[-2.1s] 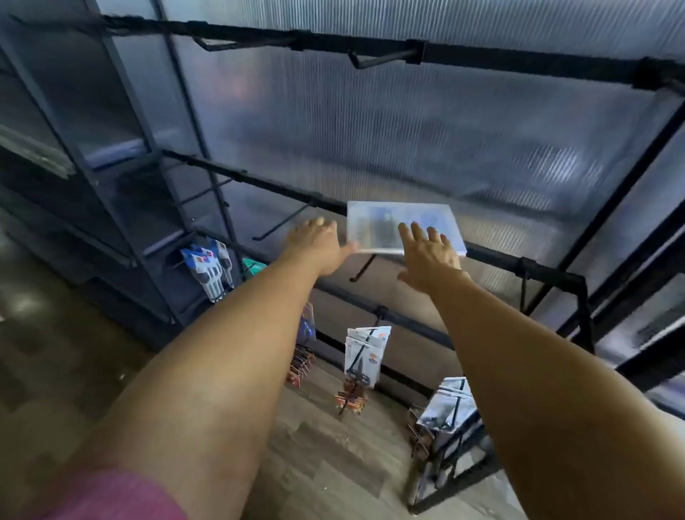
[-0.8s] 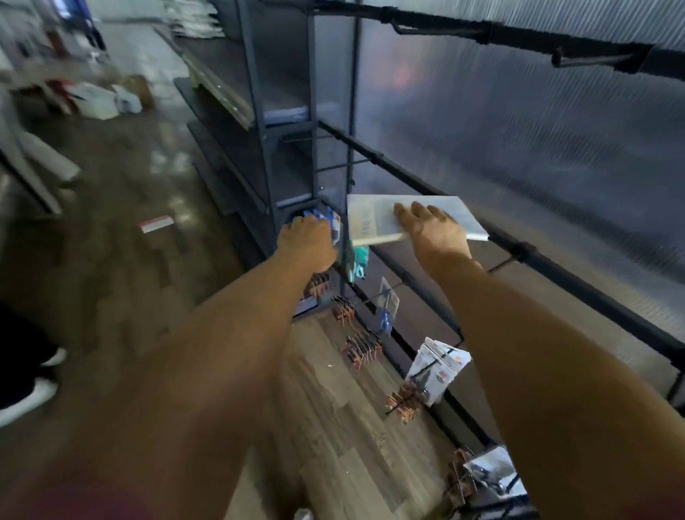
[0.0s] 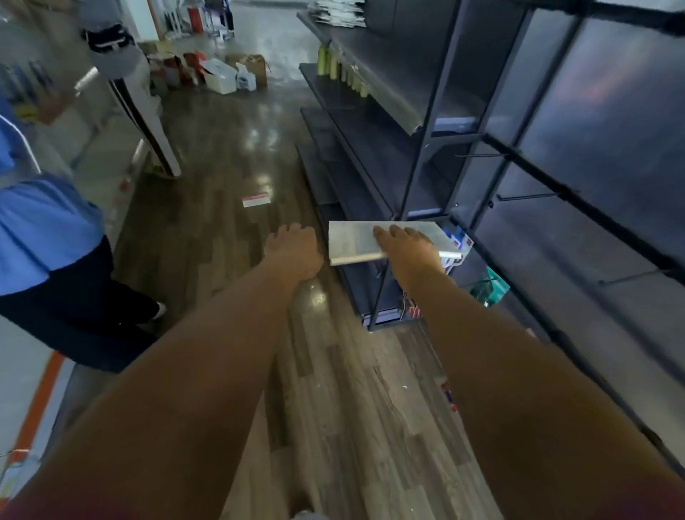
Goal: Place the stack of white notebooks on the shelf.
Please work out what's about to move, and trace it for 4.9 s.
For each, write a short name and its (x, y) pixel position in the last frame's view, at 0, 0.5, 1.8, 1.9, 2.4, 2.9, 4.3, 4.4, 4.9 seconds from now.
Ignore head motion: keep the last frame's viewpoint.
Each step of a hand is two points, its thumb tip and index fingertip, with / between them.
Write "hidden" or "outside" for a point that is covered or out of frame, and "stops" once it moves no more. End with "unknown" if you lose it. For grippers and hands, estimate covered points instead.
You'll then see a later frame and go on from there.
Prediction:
white notebook with pale blue cover: (390, 241) (331, 193) (277, 78) (276, 76) (283, 58) (282, 42) outside outside outside
left hand: (316, 250)/(308, 237) (283, 223)/(279, 208) (255, 112)/(255, 106) (255, 110)/(256, 106) (264, 92)/(265, 90) (269, 76)/(269, 76) (332, 30)/(342, 19) (339, 33)/(349, 25) (355, 42)/(365, 39)
right hand: (395, 257)/(377, 221) (346, 220)/(336, 193) (298, 115)/(293, 100) (296, 114)/(292, 100) (301, 93)/(298, 83) (302, 80)/(297, 66) (352, 31)/(357, 19) (362, 34)/(370, 24) (369, 41)/(377, 45)

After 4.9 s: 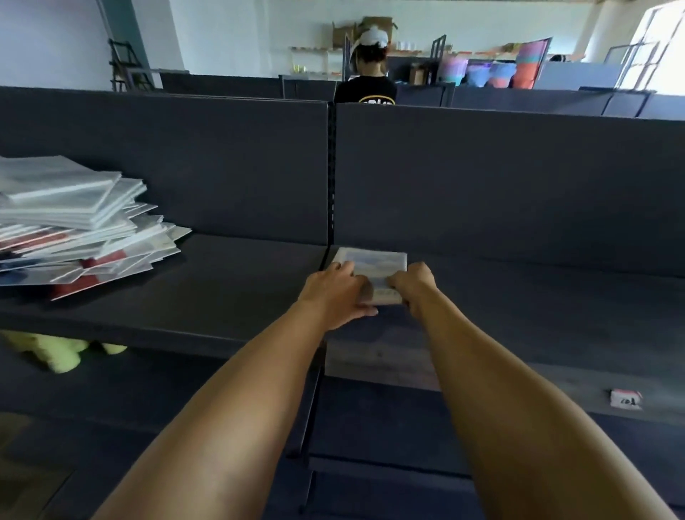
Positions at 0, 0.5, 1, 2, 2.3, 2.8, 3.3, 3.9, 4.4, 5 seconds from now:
white notebook with pale blue cover: (371, 272) (327, 258) (314, 260) (137, 201) (137, 201) (137, 201) (137, 201) (137, 201) (137, 201) hidden
white notebook with pale blue cover: (48, 177) (48, 177) (48, 177) (48, 177) (41, 174) (49, 173) (108, 184) (242, 207) (349, 260) (366, 269)
left hand: (376, 307)/(366, 282) (353, 301)/(352, 280) (314, 280)/(307, 266) (62, 172)/(59, 162) (34, 171)/(22, 166) (39, 184)/(20, 163) (49, 179)/(46, 156) (185, 208)/(187, 180) (303, 270)/(308, 244) (349, 302)/(357, 274)
right hand: (390, 282)/(397, 276) (393, 280)/(397, 271) (354, 272)/(352, 261) (99, 180)/(114, 177) (68, 186)/(90, 165) (61, 177)/(94, 182) (126, 196)/(159, 198) (250, 235)/(256, 248) (385, 278)/(379, 276) (396, 286)/(407, 275)

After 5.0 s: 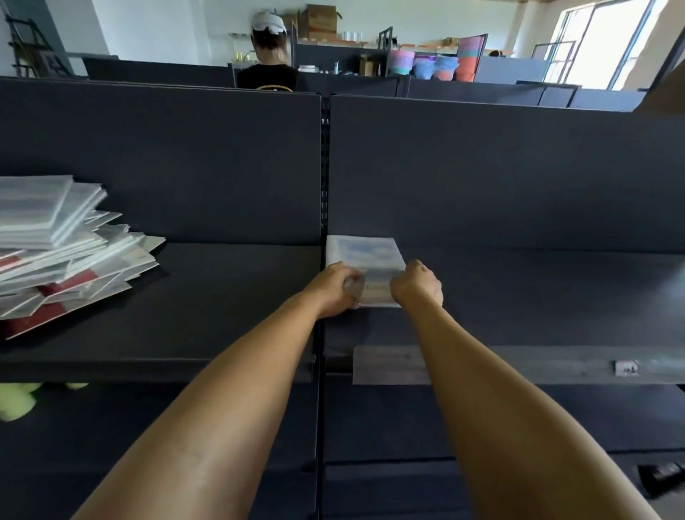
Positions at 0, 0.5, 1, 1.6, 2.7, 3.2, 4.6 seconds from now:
white notebook with pale blue cover: (30, 201) (30, 201) (30, 201) (30, 201) (96, 216) (274, 227) (367, 263)
left hand: (359, 303)/(361, 274) (363, 296)/(351, 271) (195, 247)/(186, 239) (2, 236)/outside (31, 243)/(57, 214) (234, 243)/(258, 214) (378, 299)/(368, 264)
right hand: (405, 282)/(412, 271) (392, 277)/(398, 257) (259, 256)/(257, 237) (20, 238)/(43, 194) (136, 247)/(106, 204) (310, 255)/(289, 219) (373, 305)/(382, 264)

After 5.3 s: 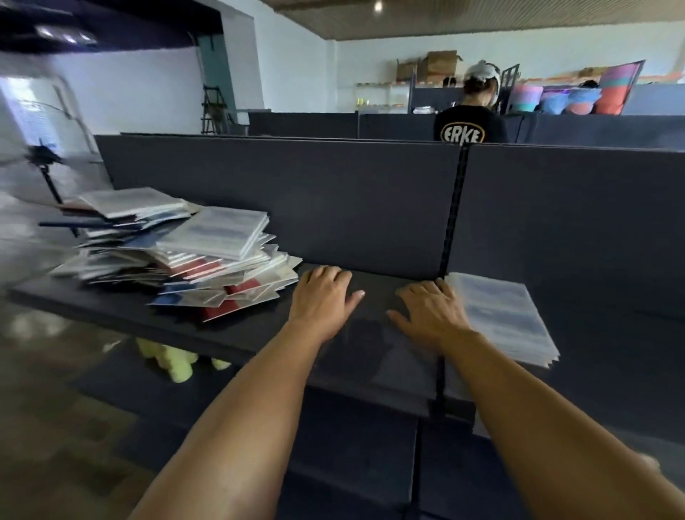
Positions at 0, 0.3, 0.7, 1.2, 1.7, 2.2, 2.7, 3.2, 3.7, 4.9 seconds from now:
white notebook with pale blue cover: (216, 232) (216, 232) (216, 232) (231, 232) (259, 239) (382, 268) (476, 290) (484, 303) (488, 306) (503, 308)
left hand: (359, 287)/(346, 270) (260, 260)/(253, 241) (221, 252)/(187, 214) (228, 252)/(198, 219) (227, 252)/(242, 236) (348, 282)/(373, 257) (454, 302)/(479, 275) (478, 329)/(482, 295) (497, 349)/(462, 291) (275, 275)/(269, 267)
right hand: (383, 308)/(393, 287) (291, 278)/(301, 262) (227, 255)/(256, 230) (230, 259)/(251, 237) (287, 273)/(275, 233) (424, 305)/(406, 263) (535, 323)/(519, 284) (528, 339)/(517, 305) (514, 313)/(552, 309) (332, 271)/(336, 259)

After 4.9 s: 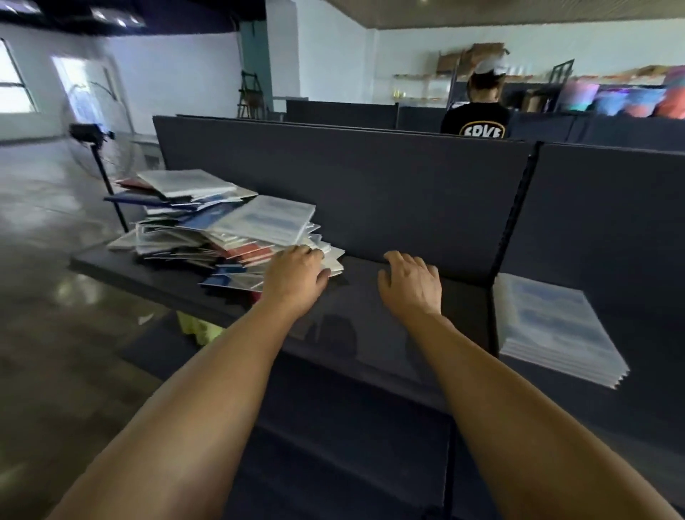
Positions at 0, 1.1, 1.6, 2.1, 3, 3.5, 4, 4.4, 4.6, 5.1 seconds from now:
white notebook with pale blue cover: (265, 219) (290, 224) (316, 230) (444, 261) (536, 311) (530, 311) (530, 313) (530, 313) (532, 315) (536, 316)
left hand: (329, 266)/(321, 257) (262, 239)/(250, 218) (272, 234)/(289, 218) (415, 277)/(445, 246) (533, 337)/(548, 304) (547, 363)/(544, 307) (547, 364)/(539, 306) (540, 367)/(536, 308) (541, 364)/(536, 311) (542, 359)/(535, 311)
right hand: (386, 267)/(389, 254) (271, 244)/(280, 225) (305, 244)/(311, 226) (477, 293)/(488, 263) (584, 350)/(596, 333) (556, 344)/(583, 322) (553, 348)/(587, 322) (581, 331)/(594, 332) (599, 326)/(618, 342) (580, 314)/(586, 334)

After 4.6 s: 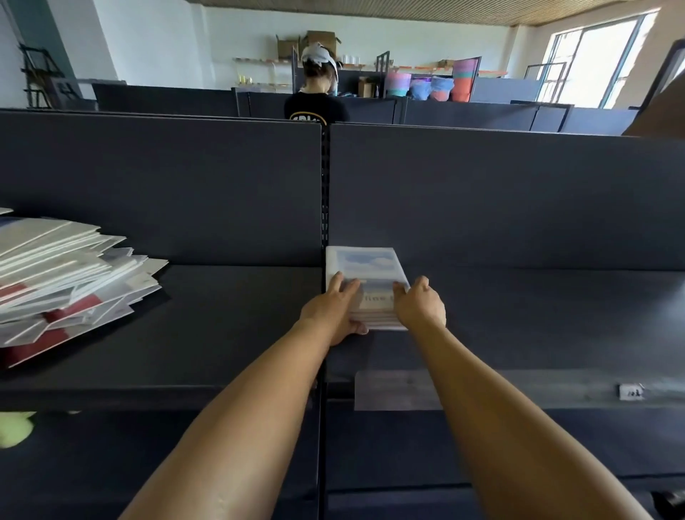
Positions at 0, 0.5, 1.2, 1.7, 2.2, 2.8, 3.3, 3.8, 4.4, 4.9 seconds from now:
white notebook with pale blue cover: (366, 281) (367, 280) (412, 265) (623, 312) outside outside outside outside outside outside
left hand: (364, 326)/(355, 280) (363, 322)/(354, 280) (405, 259)/(400, 283) (610, 314)/(592, 325) outside outside outside outside outside (657, 311)/(597, 298)
right hand: (400, 281)/(417, 290) (386, 274)/(395, 289) (441, 275)/(442, 283) (662, 326)/(669, 339) outside outside outside outside outside (659, 300)/(639, 292)

